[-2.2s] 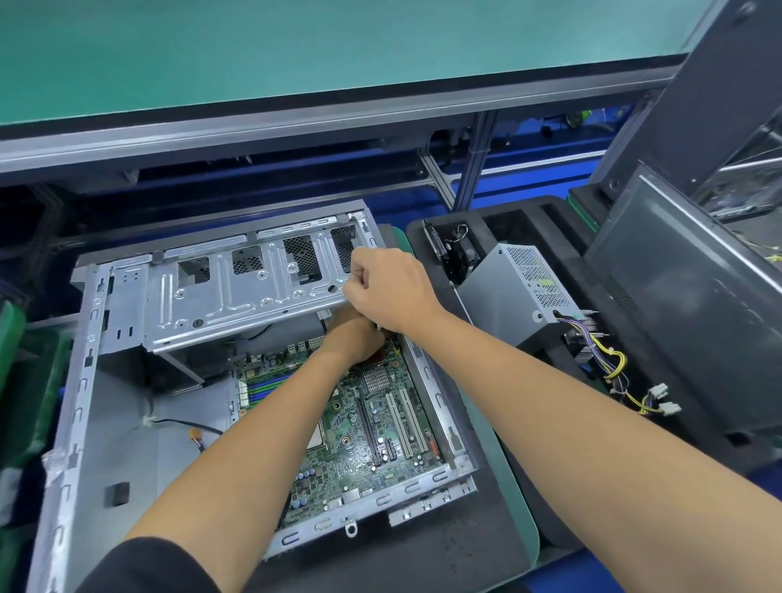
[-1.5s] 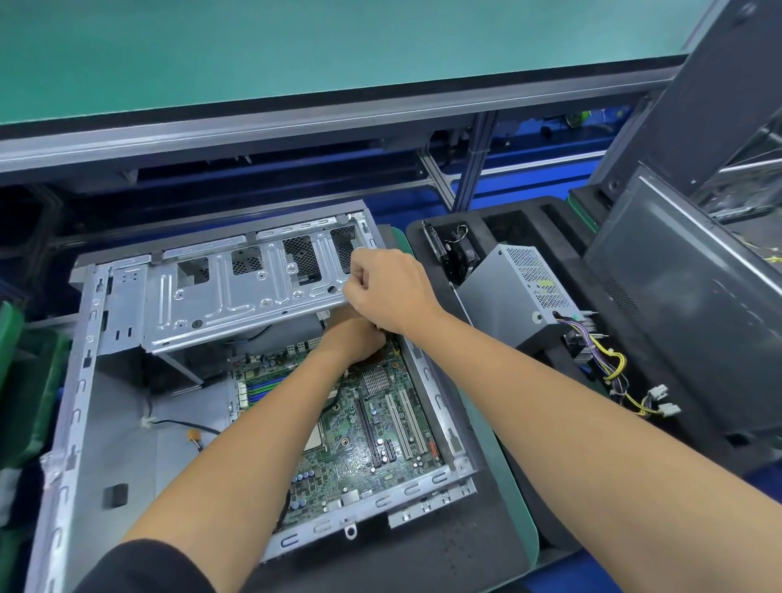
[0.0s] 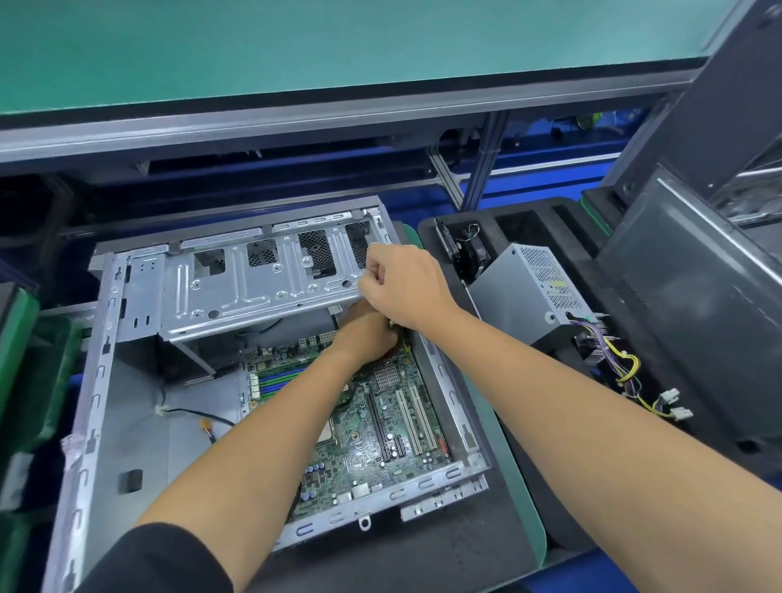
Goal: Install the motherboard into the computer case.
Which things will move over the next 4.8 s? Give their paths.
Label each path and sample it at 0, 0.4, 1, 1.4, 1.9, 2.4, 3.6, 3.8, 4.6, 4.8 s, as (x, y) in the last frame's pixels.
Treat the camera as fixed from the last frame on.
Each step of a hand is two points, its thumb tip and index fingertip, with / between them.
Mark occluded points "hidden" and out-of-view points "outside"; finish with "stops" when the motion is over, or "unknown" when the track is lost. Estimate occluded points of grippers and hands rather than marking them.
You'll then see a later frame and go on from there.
left hand: (385, 325)/(384, 332) (389, 324)/(386, 329) (380, 318)/(386, 327) (379, 316)/(381, 323) (388, 323)/(396, 322) (386, 324)/(387, 319) (377, 324)/(382, 330) (379, 323)/(380, 326) (225, 372)/(231, 349) (226, 368)/(231, 347)

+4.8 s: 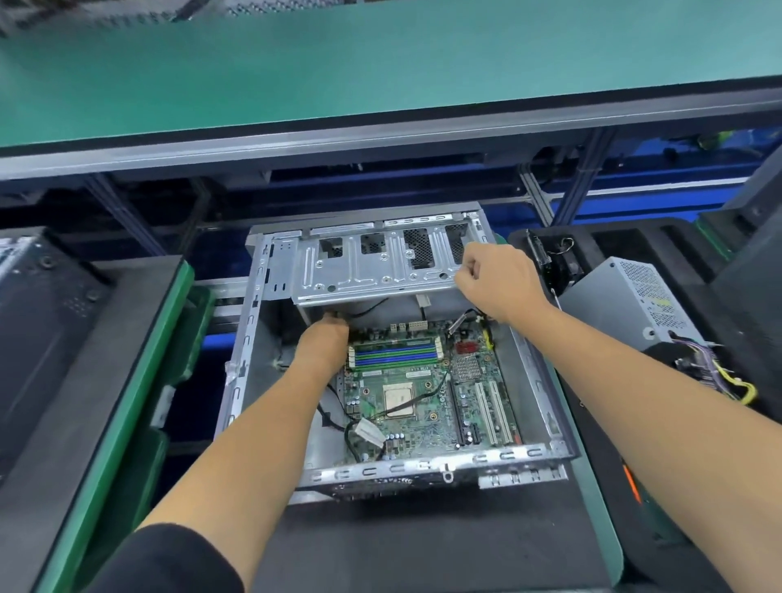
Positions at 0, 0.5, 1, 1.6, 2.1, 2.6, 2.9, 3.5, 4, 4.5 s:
black cable with green connector: (370, 308) (378, 304) (412, 307) (427, 333) (386, 310) (386, 315) (377, 317) (390, 321) stops
left hand: (329, 339)/(334, 323) (360, 327)/(363, 329) (403, 322)/(411, 324) (425, 356)/(450, 335) (331, 330)/(330, 337) (332, 328)/(337, 315) (326, 334)/(330, 322) (337, 332)/(340, 320) (351, 334)/(339, 312) (344, 336)/(344, 325)

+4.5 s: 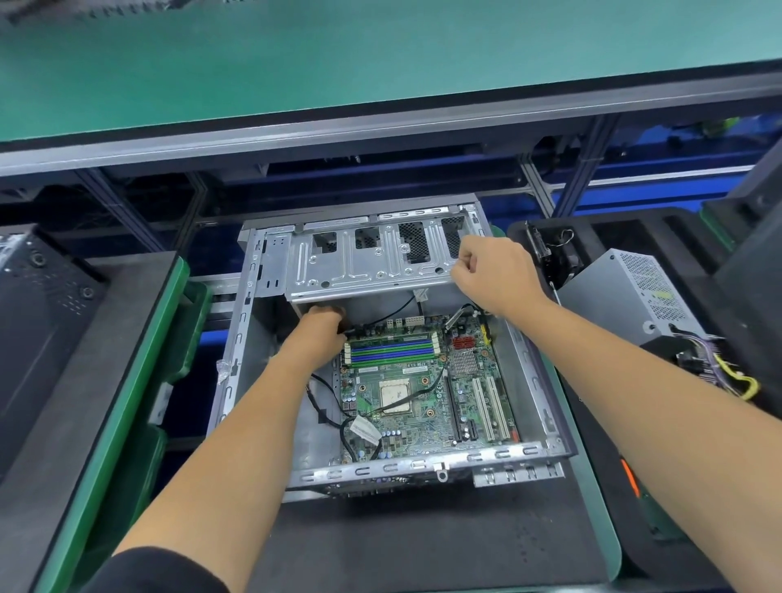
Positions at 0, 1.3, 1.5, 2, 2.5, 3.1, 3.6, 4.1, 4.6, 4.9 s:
left hand: (340, 332)/(339, 320) (337, 334)/(342, 324) (317, 332)/(316, 331) (315, 405)/(302, 409) (316, 379)/(321, 380) (305, 429)/(301, 424) (314, 392)/(306, 404) (305, 394)/(312, 385) (303, 389)/(308, 383) (299, 383)/(300, 384)
right hand: (465, 260)/(469, 269) (464, 259)/(469, 269) (465, 261)/(469, 269) (462, 261)/(467, 270) (463, 262)/(468, 270) (463, 261)/(467, 269) (464, 261)/(468, 270) (342, 383)/(337, 391) (354, 395)/(335, 413) (354, 394)/(338, 407)

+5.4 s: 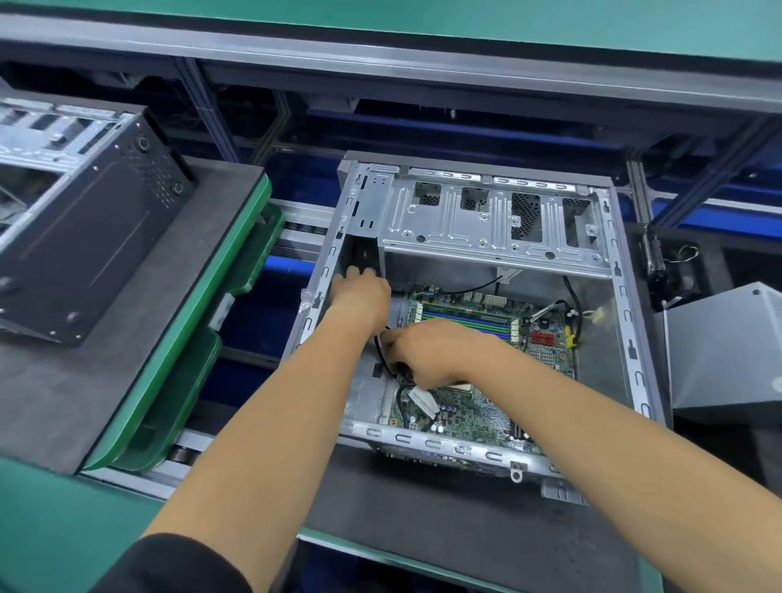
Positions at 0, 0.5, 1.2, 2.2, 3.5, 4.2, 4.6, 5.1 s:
black cable with orange connector: (382, 357) (390, 322) hidden (423, 365) (438, 348) (433, 365) (432, 360) (426, 343)
black cable with green connector: (470, 290) (470, 290) (470, 290) (450, 292) stops
left hand: (364, 303)/(372, 279) (367, 272)/(364, 267) (366, 275)/(365, 280) (376, 315)/(375, 310) (389, 301)/(382, 301) (393, 305)/(394, 301) (404, 321)/(398, 321) (403, 282)/(395, 297)
right hand: (421, 360)/(406, 367) (406, 327)/(403, 317) (391, 314)/(389, 317) (461, 292)/(474, 281) (479, 296)/(458, 288) (480, 296)/(467, 298) (481, 296)/(478, 306) (480, 298)/(461, 289)

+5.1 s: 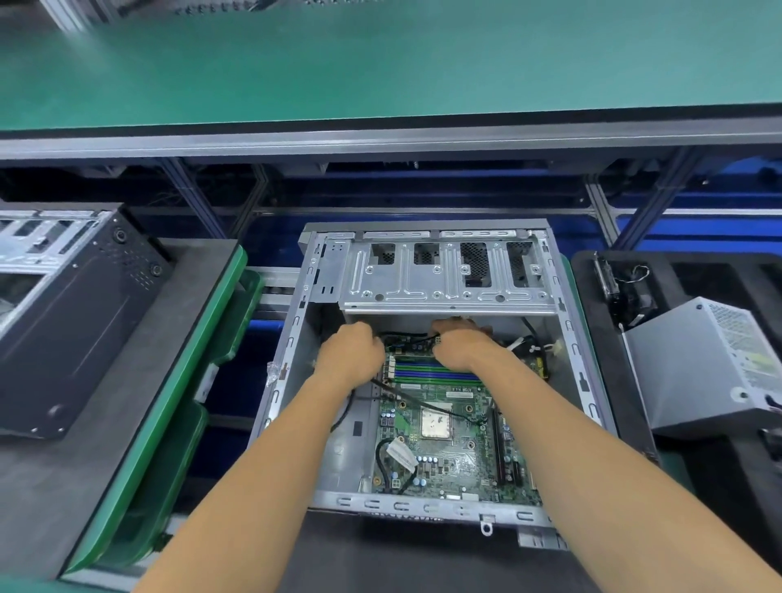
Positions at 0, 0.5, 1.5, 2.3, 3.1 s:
black cable with orange connector: (401, 394) (353, 428) (458, 380) (443, 275) (467, 365)
left hand: (372, 337)/(365, 353) (419, 368)/(397, 382) (432, 426)/(431, 410) (419, 334)/(413, 354) (521, 407)/(522, 399)
right hand: (448, 342)/(431, 335) (446, 344)/(442, 334) (458, 300)/(451, 323) (460, 334)/(450, 345) (526, 320)/(535, 331)

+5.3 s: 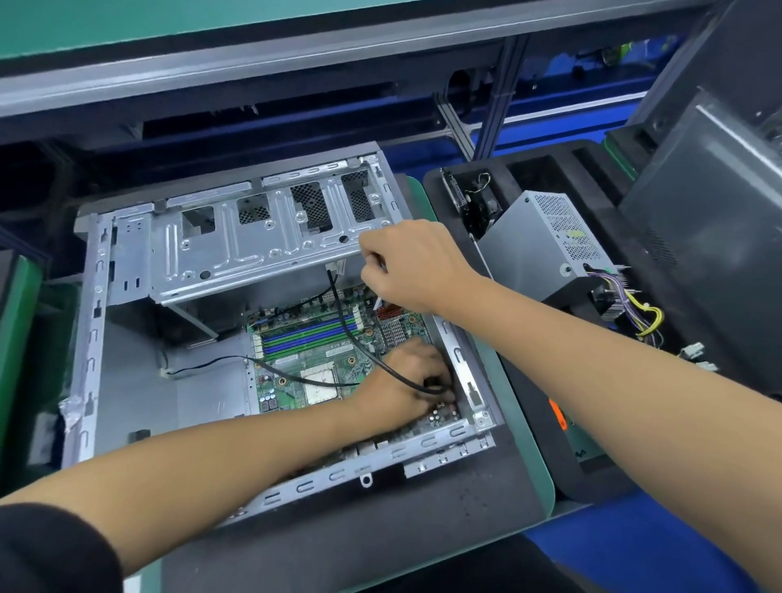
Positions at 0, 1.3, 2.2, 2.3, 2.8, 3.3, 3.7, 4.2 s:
black cable with orange connector: (364, 350) (358, 358) (359, 372) stops
long thin black cable: (287, 375) (287, 375) (283, 385) (283, 387) (255, 404) (238, 393) (264, 394) (275, 393)
left hand: (445, 386)/(443, 379) (453, 394)/(448, 386) (267, 354)/(254, 329) (282, 362)/(247, 326) (283, 372)/(255, 404) (251, 382)/(234, 399) (238, 315)/(236, 326) (262, 311)/(252, 309)
right hand: (371, 256)/(379, 263) (372, 259)/(381, 265) (371, 256)/(381, 267) (372, 257)/(383, 267) (376, 259)/(383, 269) (379, 242)/(383, 259) stops

